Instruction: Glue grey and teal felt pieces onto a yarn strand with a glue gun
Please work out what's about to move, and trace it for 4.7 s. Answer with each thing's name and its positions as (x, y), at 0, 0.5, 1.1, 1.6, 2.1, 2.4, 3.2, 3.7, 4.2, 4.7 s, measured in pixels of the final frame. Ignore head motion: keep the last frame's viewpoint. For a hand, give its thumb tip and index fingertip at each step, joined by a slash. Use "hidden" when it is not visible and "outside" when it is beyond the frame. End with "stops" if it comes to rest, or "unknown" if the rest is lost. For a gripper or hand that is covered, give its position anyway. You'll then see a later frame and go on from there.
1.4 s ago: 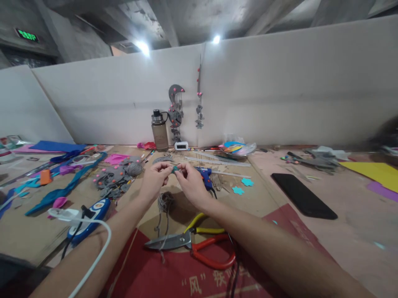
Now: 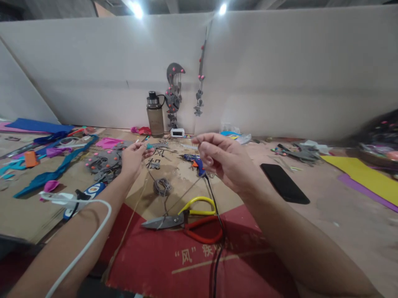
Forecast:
small teal felt piece: (149, 147) (143, 144) (147, 146) (148, 145) (165, 140) (170, 148) stops
blue hot glue gun: (195, 161) (195, 161) (195, 161) (196, 159) (196, 157) (203, 142) (190, 150) (188, 152) stops
left hand: (149, 145)/(146, 147) (143, 142)/(139, 143) (145, 144)/(142, 145) (147, 143)/(145, 144) (164, 137)/(161, 139) (170, 145)/(167, 146) stops
right hand: (201, 143)/(194, 142) (180, 185)/(176, 178) (151, 210)/(151, 212) (180, 166)/(179, 165) (198, 163)/(200, 165) (201, 154)/(201, 148) (189, 160)/(187, 158) (187, 163)/(185, 157) (187, 164)/(185, 159) (186, 165)/(184, 160)

